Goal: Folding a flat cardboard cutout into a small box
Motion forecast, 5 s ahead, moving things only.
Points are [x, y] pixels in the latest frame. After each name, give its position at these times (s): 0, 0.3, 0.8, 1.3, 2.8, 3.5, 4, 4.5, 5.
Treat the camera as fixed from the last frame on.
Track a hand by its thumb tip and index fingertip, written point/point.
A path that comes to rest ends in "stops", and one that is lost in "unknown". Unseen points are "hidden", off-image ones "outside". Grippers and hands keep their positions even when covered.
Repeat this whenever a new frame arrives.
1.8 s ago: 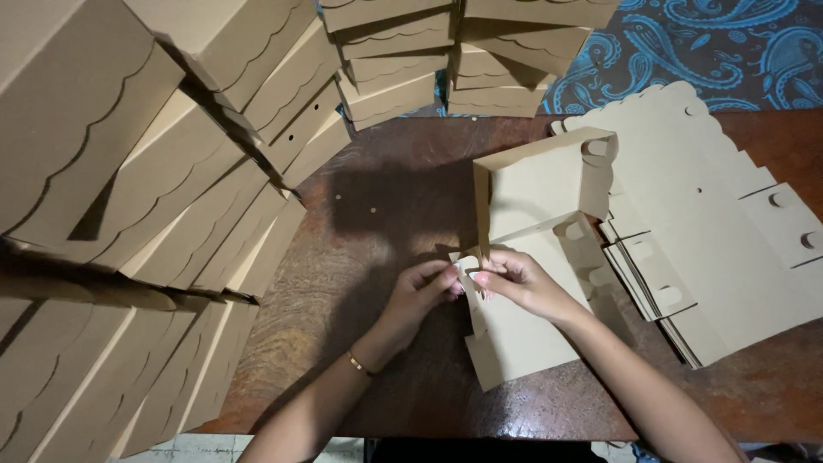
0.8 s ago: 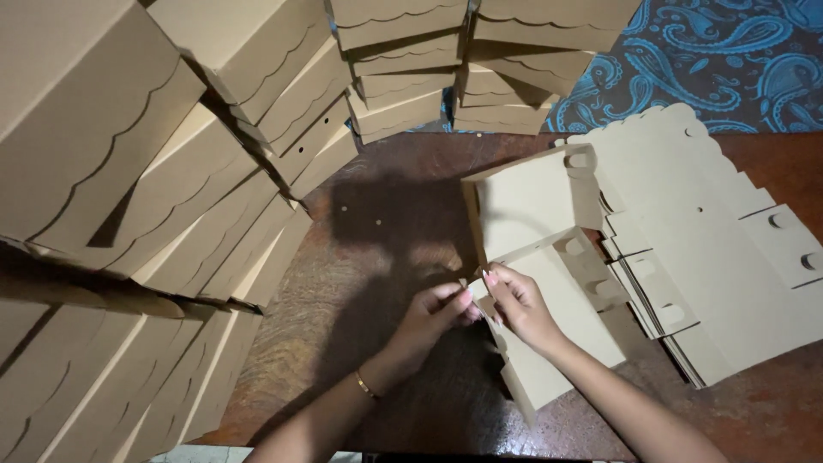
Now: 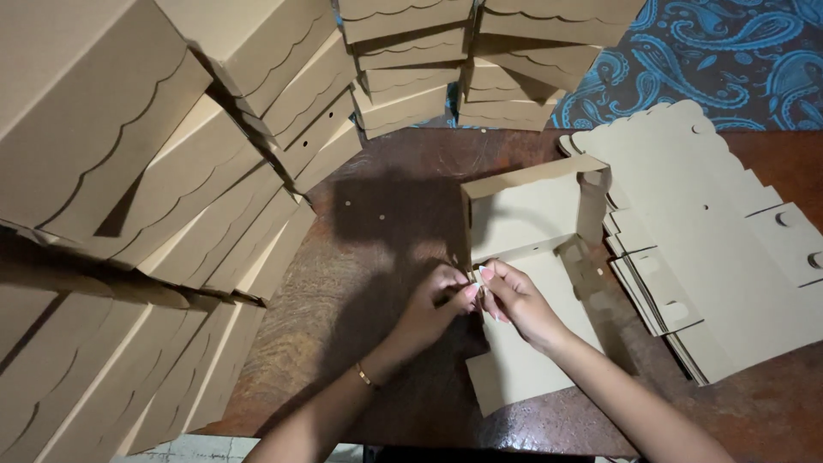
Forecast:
small brown cardboard box with scalloped lid: [534, 264] [530, 265] [522, 267] [509, 263] [451, 223] [455, 210] stops
left hand: [475, 290]/[467, 284] [485, 292]/[469, 306] [470, 296]/[448, 321] [471, 287]/[457, 299] [494, 342]/[470, 332] [468, 298]/[455, 308] [470, 289]/[457, 286] stops
right hand: [485, 272]/[481, 290] [478, 281]/[472, 294] [473, 292]/[471, 296] [468, 311]/[451, 276] [513, 276]/[510, 284] [498, 290]/[495, 293] [486, 302]/[490, 303] stops

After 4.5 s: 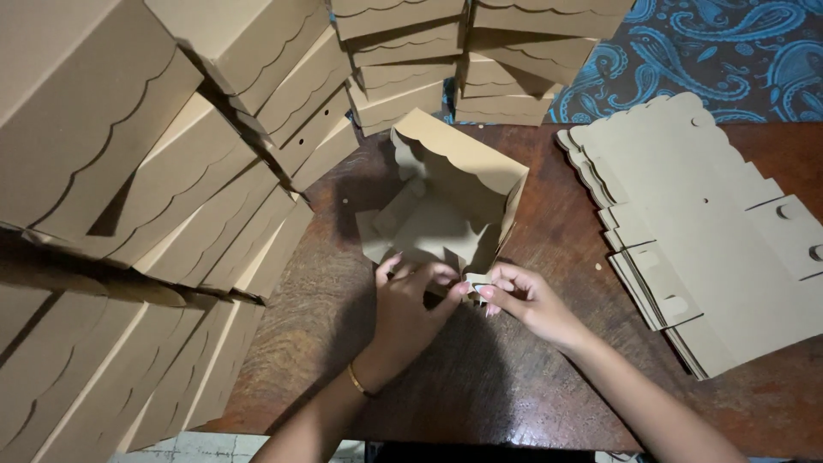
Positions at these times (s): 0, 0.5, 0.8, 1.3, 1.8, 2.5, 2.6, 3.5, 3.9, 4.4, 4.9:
small brown cardboard box with scalloped lid: [446, 203] [448, 203] [449, 202] [447, 201] [444, 203] [432, 234] [424, 243] [411, 258] [410, 254] [414, 271] [495, 204]
left hand: [468, 284]/[454, 276] [469, 285]/[454, 276] [468, 286]/[455, 277] [460, 283]/[459, 266] [460, 288]/[462, 267] [471, 301]/[468, 298] [473, 305]/[470, 303] [470, 305]/[467, 298] [470, 316]/[461, 306] [482, 327]/[466, 305] [474, 307]/[474, 285]
right hand: [482, 291]/[483, 295] [485, 294]/[484, 295] [482, 294]/[481, 295] [481, 293]/[479, 294] [481, 295]/[480, 297] [490, 299]/[492, 307] [490, 299]/[499, 311] [493, 298]/[491, 305] [478, 304]/[474, 312] [491, 303]/[485, 297] [564, 243]/[579, 246]

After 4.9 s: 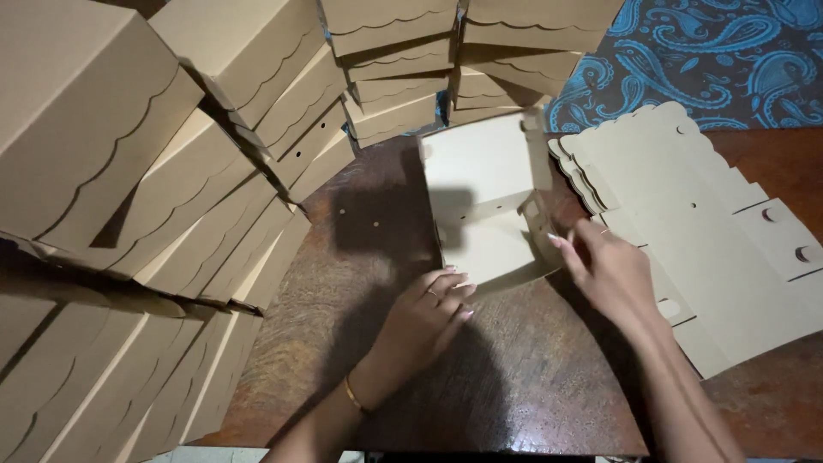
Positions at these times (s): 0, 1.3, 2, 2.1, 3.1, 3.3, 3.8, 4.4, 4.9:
small brown cardboard box with scalloped lid: [489, 212] [492, 245] [482, 239] [483, 239] [501, 241] [503, 244] [495, 230] [534, 254] [537, 263]
left hand: [470, 314]/[470, 292] [447, 281]/[434, 286] [438, 272]/[429, 276] [438, 272]/[427, 279] [451, 282]/[435, 287] [453, 283]/[434, 293] [452, 281]/[432, 298] [468, 297]/[454, 315] [469, 302]/[460, 322]
right hand: [557, 249]/[572, 252] [469, 334]/[471, 335] [476, 329]/[467, 330] [476, 329]/[471, 332] [478, 310]/[489, 313] [479, 312]/[488, 312] [478, 319]/[480, 313] [480, 309]/[470, 300] [484, 308]/[476, 293]

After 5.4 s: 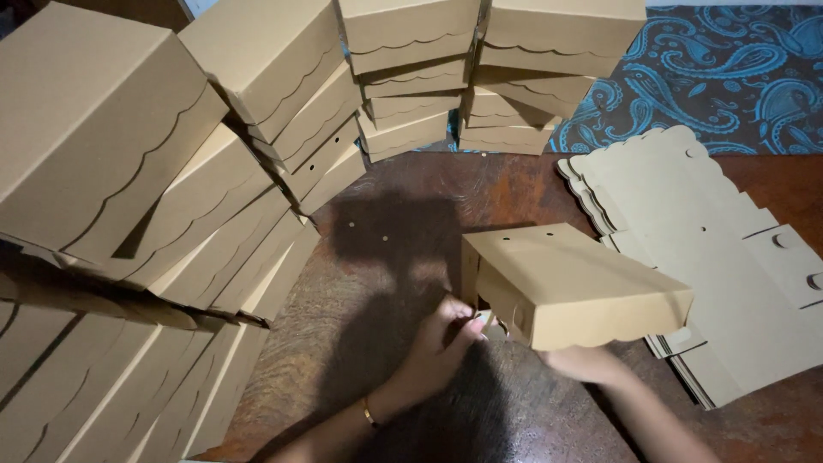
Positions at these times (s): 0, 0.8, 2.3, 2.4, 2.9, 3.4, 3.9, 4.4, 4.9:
small brown cardboard box with scalloped lid: [563, 289] [573, 319] [495, 274] [493, 274] [496, 275] [498, 285] [494, 290] [486, 290] [480, 284]
left hand: [480, 321]/[473, 324] [487, 340]/[470, 321] [430, 274]/[418, 232] [430, 275]/[419, 232] [433, 278]/[433, 246] [419, 282]/[429, 246] [417, 281]/[434, 261] [428, 275]/[424, 243] [444, 300]/[427, 236]
right hand: [511, 327]/[503, 329] [505, 341]/[512, 358] [561, 259]/[565, 273] [562, 261]/[567, 276] [566, 259]/[569, 277] [555, 272]/[546, 252] [540, 278]/[536, 252] [548, 270]/[523, 249] [526, 279]/[516, 241]

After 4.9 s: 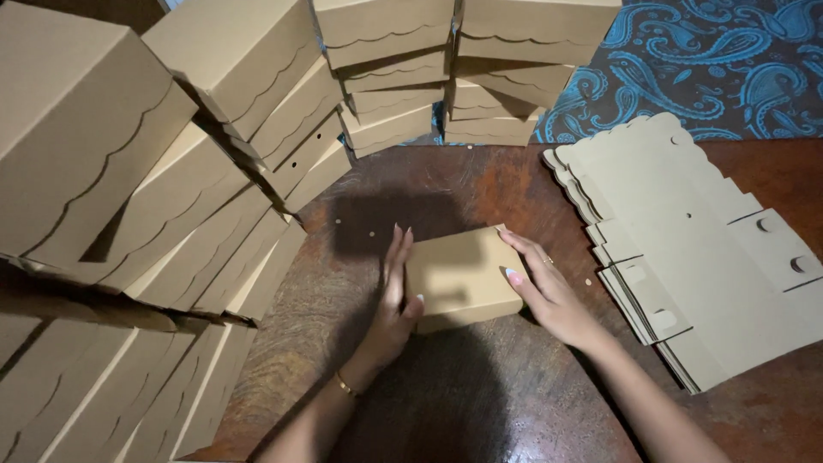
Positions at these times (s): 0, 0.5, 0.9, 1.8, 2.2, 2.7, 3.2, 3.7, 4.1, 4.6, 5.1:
small brown cardboard box with scalloped lid: [464, 278] [473, 267] [477, 267] [474, 267] [471, 272] [473, 284] [479, 285] [486, 292] [491, 298] [493, 297] [472, 256]
left hand: [427, 295]/[411, 232] [457, 335]/[432, 243] [468, 340]/[423, 241] [467, 333]/[418, 240] [473, 343]/[418, 248] [476, 350]/[422, 260] [479, 354]/[426, 267] [477, 354]/[429, 265] [476, 356]/[437, 276] [467, 346]/[433, 275] [423, 293]/[403, 229]
right hand: [510, 272]/[500, 234] [520, 258]/[509, 240] [472, 324]/[482, 257] [496, 325]/[498, 260] [490, 328]/[500, 267] [492, 345]/[504, 285] [477, 354]/[504, 288] [487, 353]/[506, 299] [485, 365]/[504, 314] [479, 374]/[483, 310] [540, 452]/[531, 432]

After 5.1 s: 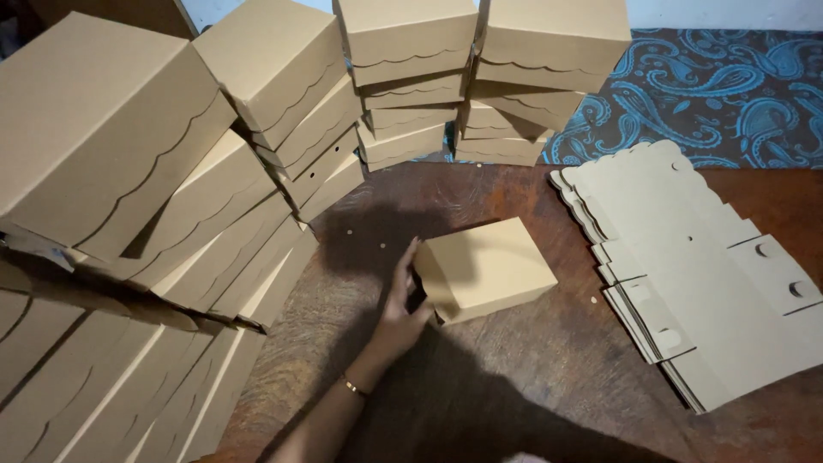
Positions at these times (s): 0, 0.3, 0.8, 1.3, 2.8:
small brown cardboard box with scalloped lid: [484, 270] [477, 267] [472, 272] [480, 270] [500, 256]
left hand: [434, 305]/[417, 242] [420, 284]/[403, 245] [435, 293]/[415, 253] [440, 295]/[413, 250] [435, 282]/[427, 259]
right hand: outside/[535, 450] [557, 450]/[555, 429] [546, 316]/[563, 289] [547, 275]/[534, 254] [558, 264]/[546, 253]

